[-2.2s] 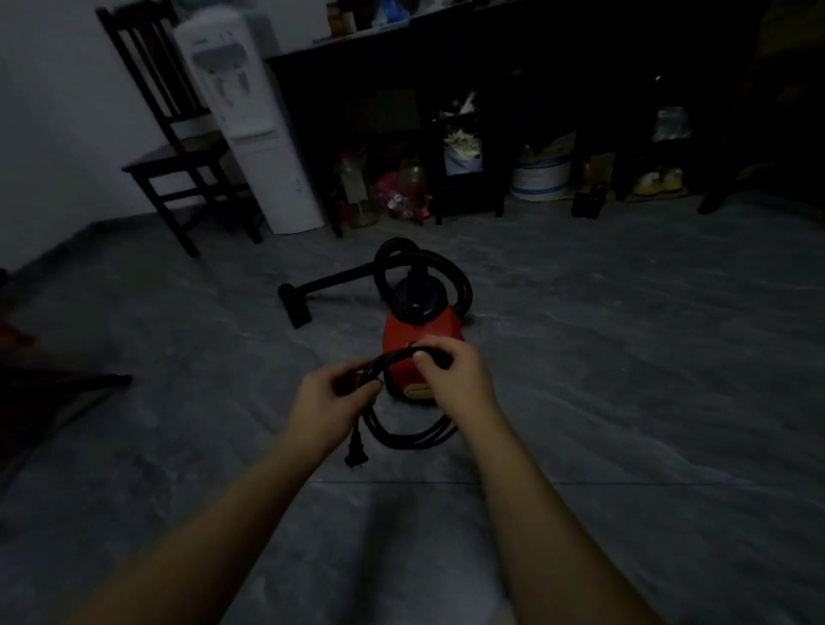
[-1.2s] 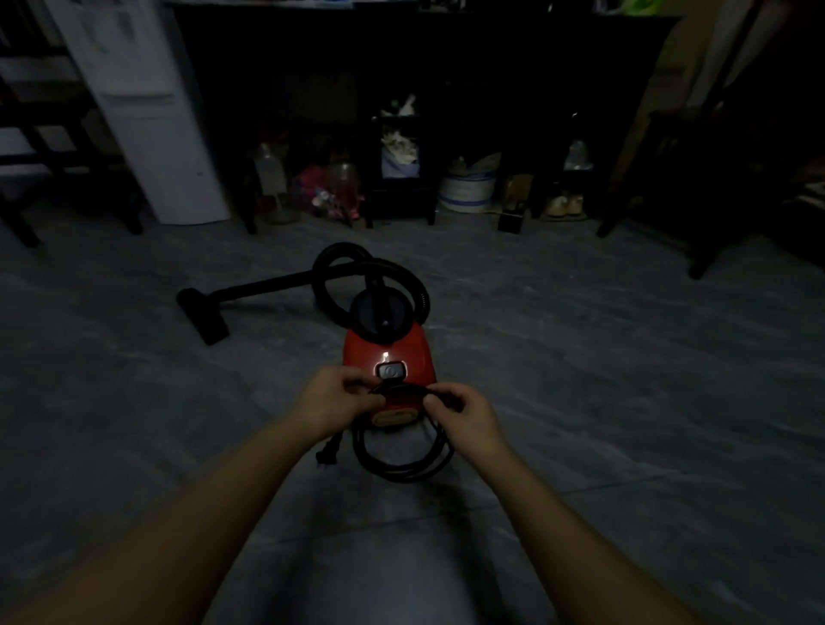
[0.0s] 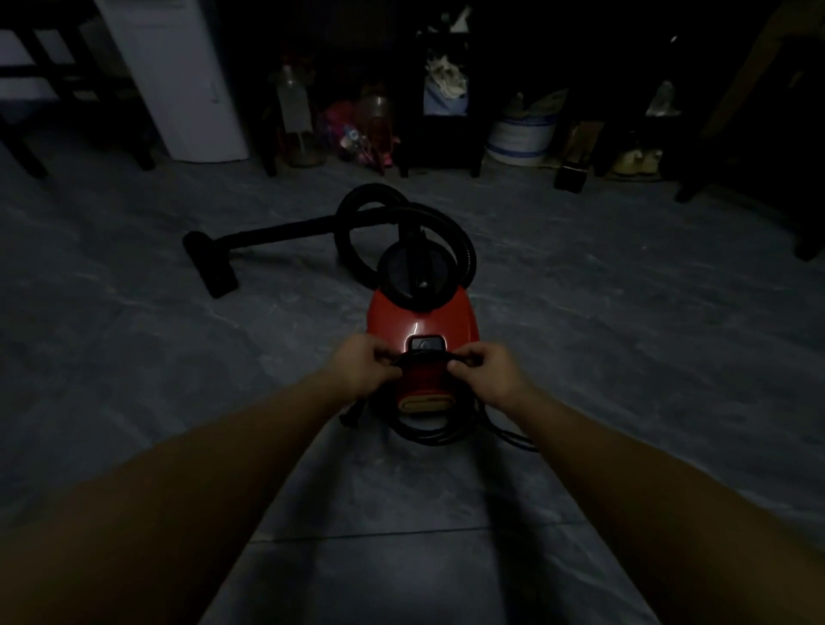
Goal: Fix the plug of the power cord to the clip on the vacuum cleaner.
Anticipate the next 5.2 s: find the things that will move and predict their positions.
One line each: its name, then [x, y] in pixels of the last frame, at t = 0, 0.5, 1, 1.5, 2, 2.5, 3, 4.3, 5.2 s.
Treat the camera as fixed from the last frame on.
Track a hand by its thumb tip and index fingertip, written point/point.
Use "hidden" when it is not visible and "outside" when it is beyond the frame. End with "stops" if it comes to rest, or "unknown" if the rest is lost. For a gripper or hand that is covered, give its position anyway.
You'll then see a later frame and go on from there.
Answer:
black coiled power cord: [427, 402] [427, 421] [427, 443] [429, 453] [422, 459] [425, 460] [424, 462] [430, 452] [429, 449]
left hand: [394, 374]/[397, 363] [396, 396]/[397, 379] [398, 419]/[391, 413] [404, 422]/[395, 424] [396, 426]/[385, 435] [400, 423]/[385, 439] [400, 421]/[385, 439] [406, 414]/[394, 434] [420, 410]/[393, 433]
right hand: [448, 367]/[448, 358] [448, 389]/[456, 382] [452, 405]/[455, 411] [457, 413]/[462, 427] [450, 422]/[456, 437] [449, 422]/[456, 434] [451, 423]/[454, 427] [462, 417]/[465, 415] [450, 407]/[458, 415]

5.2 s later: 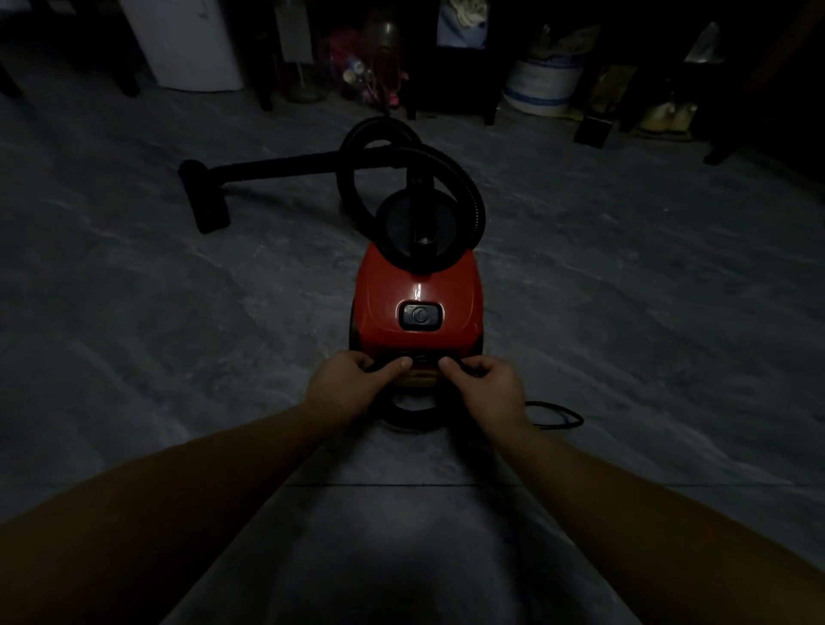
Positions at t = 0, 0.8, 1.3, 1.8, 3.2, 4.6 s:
left hand: [408, 358]/[378, 382] [409, 357]/[379, 380] [410, 356]/[374, 382] [407, 360]/[385, 378] [389, 355]/[379, 375] [401, 346]/[384, 370]

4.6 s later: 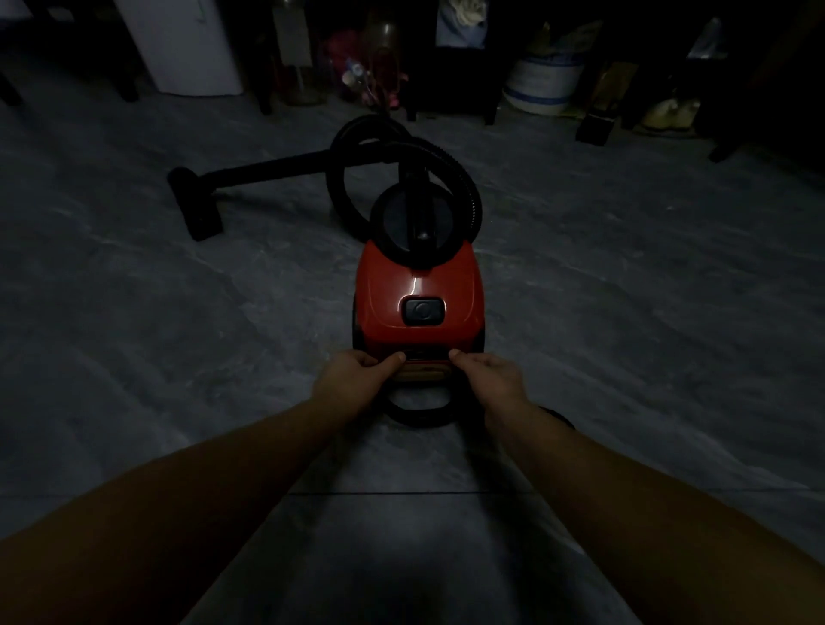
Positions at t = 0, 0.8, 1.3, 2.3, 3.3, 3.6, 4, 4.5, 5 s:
left hand: [403, 352]/[386, 376] [386, 366]/[387, 354] [386, 363]/[387, 350] [390, 366]/[395, 355] [390, 363]/[391, 355] [389, 362]/[392, 357] [377, 367]/[378, 365] [388, 365]/[385, 366] [387, 362]/[381, 365]
right hand: [449, 351]/[457, 363] [444, 361]/[448, 351] [445, 360]/[447, 356] [446, 361]/[447, 358] [452, 362]/[451, 360] [454, 360]/[450, 361] [457, 363]/[460, 368] [457, 367]/[461, 368] [459, 370]/[460, 367]

